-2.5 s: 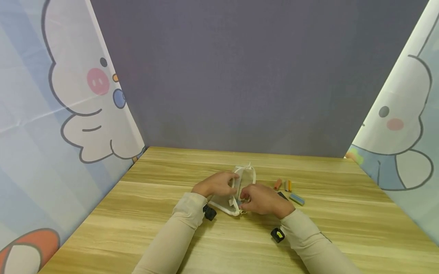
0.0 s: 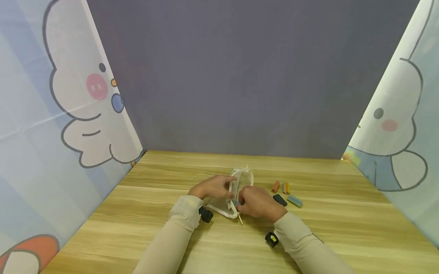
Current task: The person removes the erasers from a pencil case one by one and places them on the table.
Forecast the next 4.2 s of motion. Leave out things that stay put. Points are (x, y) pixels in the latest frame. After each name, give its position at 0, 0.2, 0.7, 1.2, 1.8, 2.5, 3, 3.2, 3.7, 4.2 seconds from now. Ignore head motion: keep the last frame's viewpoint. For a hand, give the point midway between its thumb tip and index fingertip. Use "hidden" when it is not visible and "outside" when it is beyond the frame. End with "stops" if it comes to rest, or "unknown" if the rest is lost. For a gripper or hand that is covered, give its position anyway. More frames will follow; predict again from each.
gray-blue rectangular eraser: (237, 204) (237, 204) (237, 204) (237, 203) (239, 202) (243, 199) (245, 195) (247, 195) (252, 193) (254, 191)
right hand: (241, 213) (242, 212) (239, 213) (240, 210) (241, 209) (246, 205) (249, 202) (251, 201) (255, 200) (259, 198)

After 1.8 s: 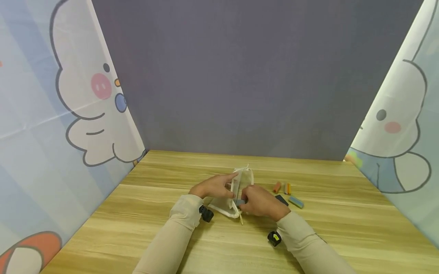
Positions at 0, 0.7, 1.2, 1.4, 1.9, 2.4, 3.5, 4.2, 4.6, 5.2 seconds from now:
gray-blue rectangular eraser: (240, 202) (244, 199) (247, 196) (248, 195) (253, 193) (256, 191) (270, 190) (282, 193) (283, 192) (284, 197)
right hand: (242, 210) (248, 205) (250, 202) (252, 201) (257, 200) (260, 198) (274, 196) (286, 199) (288, 199) (289, 203)

